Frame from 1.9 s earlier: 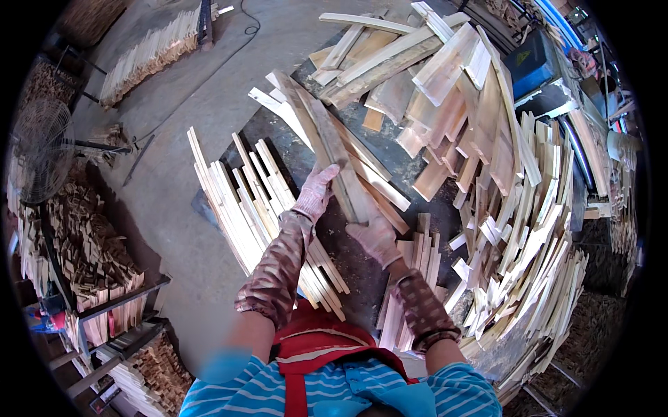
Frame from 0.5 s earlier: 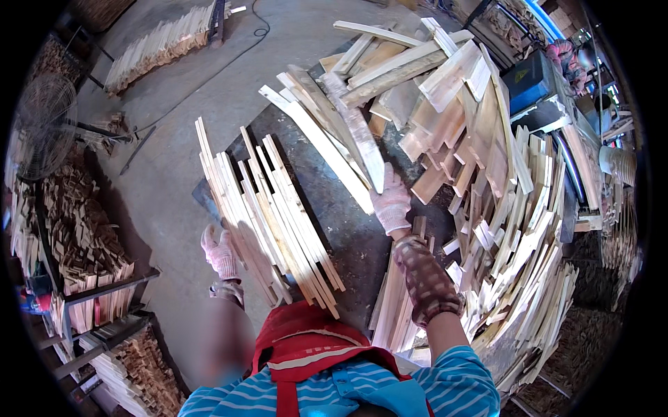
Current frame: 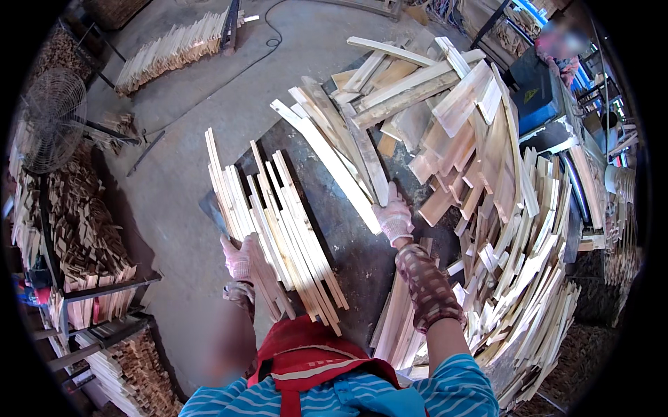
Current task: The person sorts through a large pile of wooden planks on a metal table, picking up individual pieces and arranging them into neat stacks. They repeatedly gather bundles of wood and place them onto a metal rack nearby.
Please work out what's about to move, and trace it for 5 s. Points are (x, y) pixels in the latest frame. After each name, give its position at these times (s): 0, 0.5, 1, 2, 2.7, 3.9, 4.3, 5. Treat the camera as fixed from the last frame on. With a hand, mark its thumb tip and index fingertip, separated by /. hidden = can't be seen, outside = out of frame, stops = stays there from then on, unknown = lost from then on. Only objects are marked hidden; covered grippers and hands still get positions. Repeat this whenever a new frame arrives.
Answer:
bundle of thin pale wood strips: (274, 229) (273, 231) (284, 222) stops
greyish plank with pointed end: (366, 152) (365, 148) (364, 151) (345, 191) (496, 40) hidden hidden hidden
long rough bark-faced plank: (336, 127) (336, 127) (336, 127) (336, 127) (336, 127) (344, 144) (331, 150) (322, 142)
left hand: (247, 238)/(222, 236) (253, 228)/(222, 229) (263, 211)/(231, 213) (262, 207)/(232, 213) (260, 214)/(230, 218) unknown
right hand: (375, 206)/(394, 182) (375, 208)/(389, 191) (371, 206)/(387, 186) (383, 259)/(378, 238) (503, 31)/(510, 18) (375, 194)/(366, 199) (372, 194)/(351, 199) (367, 189)/(344, 194)

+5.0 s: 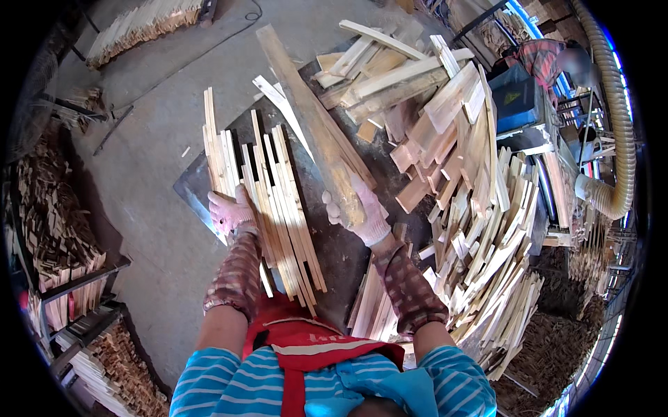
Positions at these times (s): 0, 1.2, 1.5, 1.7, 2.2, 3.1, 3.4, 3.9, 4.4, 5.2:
bundle of thin pale wood strips: (263, 203) (263, 203) (263, 203) (263, 203) (263, 203) (249, 218) (213, 198) (122, 100) (91, 55) (116, 11)
long rough bark-faced plank: (310, 125) (288, 101) (295, 102) (320, 122) (339, 126) (339, 126) (339, 126) (339, 126) hidden hidden
left hand: (242, 188)/(210, 195) (242, 189)/(210, 196) (242, 189)/(209, 196) (243, 188)/(210, 195) (243, 188)/(210, 196) (226, 222)/(195, 204) (188, 206)/(184, 200) (100, 111)/(102, 107) (76, 63)/(80, 63) (104, 13)/(105, 19)
right hand: (355, 177)/(331, 180) (342, 202)/(362, 174) (342, 201)/(363, 174) (349, 201)/(367, 177) (338, 210)/(353, 189) (275, 230)/(287, 216) (230, 212)/(243, 194) (126, 102)/(144, 80) (95, 46)/(109, 37) (121, 1)/outside

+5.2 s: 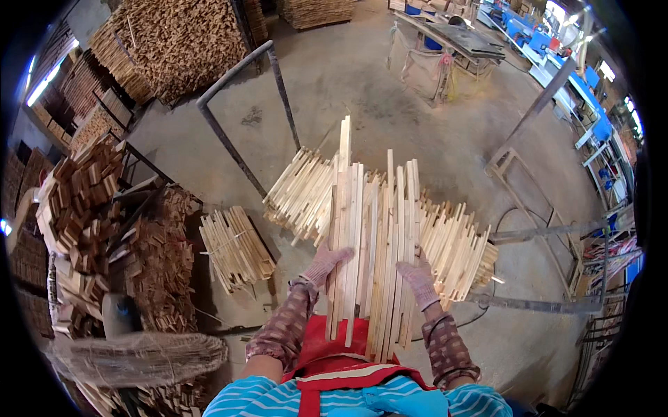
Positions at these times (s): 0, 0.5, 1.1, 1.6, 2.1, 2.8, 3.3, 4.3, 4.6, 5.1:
bundle of thin pale wood strips: (373, 250) (307, 175) (308, 188) (303, 184) stops
narrow knotty wood strip: hidden hidden hidden (319, 180) (319, 193) (296, 167) stops
left hand: (353, 250)/(344, 239) (288, 171)/(281, 168) (285, 194)/(284, 185) (285, 187)/(275, 186) (285, 179)/(282, 178) (283, 183)/(282, 181) (288, 184)/(286, 181) (283, 177)/(281, 184) (287, 182)/(284, 188) (283, 180)/(275, 175)
right hand: (399, 262)/(414, 245) (318, 182)/(333, 184) (310, 194)/(316, 206) (314, 185)/(320, 194) (315, 193)/(321, 201) (283, 179)/(288, 188) (309, 138)/(311, 136) (302, 143)/(310, 143) (305, 150)/(312, 147) (301, 150)/(305, 148)

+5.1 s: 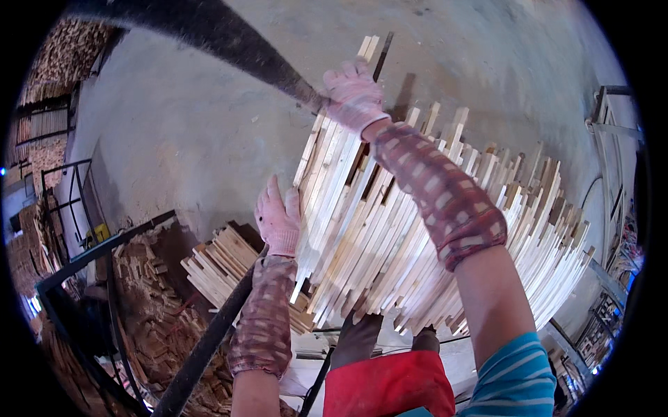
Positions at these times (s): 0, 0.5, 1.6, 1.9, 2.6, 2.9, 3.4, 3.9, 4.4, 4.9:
short pale plank: hidden hidden (491, 367) (491, 367) (491, 367) (491, 367) (496, 362) (503, 413) outside (509, 416)
thin brown plank: hidden hidden hidden (503, 375) (503, 375) (503, 375) (501, 379) (507, 416) outside outside
left hand: (295, 193)/(272, 177) (279, 195)/(267, 185) (531, 341)/(528, 345) (522, 348)/(522, 342) (506, 380)/(507, 376) (477, 373)/(486, 362) (481, 362)/(487, 355) (489, 412)/(491, 404) outside/(508, 409) (498, 416)/(497, 411)
right hand: (323, 95)/(332, 85) (390, 336)/(391, 328) (439, 388)/(429, 383) (445, 408)/(438, 402) (472, 403)/(470, 399) (475, 380)/(471, 378) (487, 371)/(485, 369) outside/(482, 415) outside outside

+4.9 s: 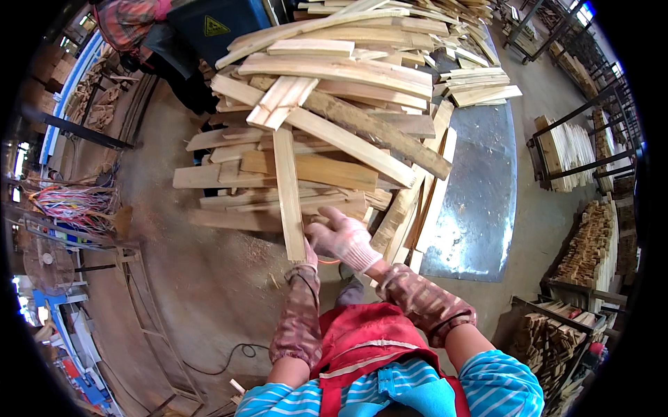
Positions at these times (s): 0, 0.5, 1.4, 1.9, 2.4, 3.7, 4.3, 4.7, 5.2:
smooth white plank: (436, 190) (436, 190) (436, 190) (429, 179) (465, 186) outside hidden hidden hidden
short pale plank: (261, 217) (260, 220) (295, 224) hidden hidden hidden hidden hidden hidden
thin brown plank: (248, 221) (259, 230) (288, 235) hidden hidden hidden hidden hidden hidden
flat tan plank: hidden (490, 94) (490, 94) (490, 94) (490, 94) (490, 94) (487, 99) (481, 104) (482, 110)
left hand: (294, 224)/(296, 218) (270, 235)/(278, 230) (371, 232)/(344, 219) (394, 234)/(377, 211) (446, 224)/(443, 221) outside (467, 107)/(458, 128) (467, 116)/(463, 121) (469, 105)/(469, 126)
right hand: (316, 226)/(324, 219) (207, 174)/(208, 171) (441, 283)/(435, 281) (522, 314)/(519, 311) (543, 246)/(539, 240) (525, 97)/(520, 97) (480, 34)/(475, 41) (478, 5)/(469, 4) outside

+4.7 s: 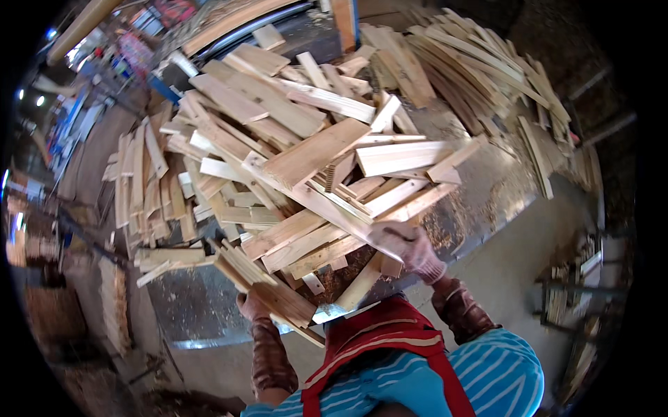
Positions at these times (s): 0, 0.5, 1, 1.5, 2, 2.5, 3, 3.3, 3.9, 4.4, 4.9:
long pale plank with dark knot: (322, 205) (322, 205) (319, 190) (281, 167) (232, 194) (223, 232) (219, 218) (276, 217) (165, 305) (204, 332) (203, 322)
long narrow wood slat: (350, 203) (371, 190) (314, 131) (259, 143) (256, 180) (216, 228) (244, 219) (294, 226) (191, 300) (212, 333) (214, 327)
short pale wood slat: hidden hidden hidden hidden (321, 170) (303, 155) (330, 174) (290, 209) (197, 317) (201, 335) (220, 329)
left hand: (250, 288)/(247, 286) (266, 287)/(253, 295) (251, 292)/(240, 285) (345, 262)/(347, 243) (311, 244)/(289, 224) (304, 279)/(263, 257) (292, 268)/(258, 243) (303, 246)/(291, 218) (230, 332)/(206, 321) (230, 338)/(222, 341) (229, 329)/(219, 336)
right hand: (379, 247)/(375, 230) (408, 219)/(400, 195) (377, 245)/(384, 212) (350, 260)/(340, 231) (337, 286)/(333, 249) (324, 184)/(331, 158) (354, 201)/(349, 204) (319, 257)/(324, 243) (237, 334)/(226, 309) (247, 353)/(246, 346) (247, 208)/(245, 197)

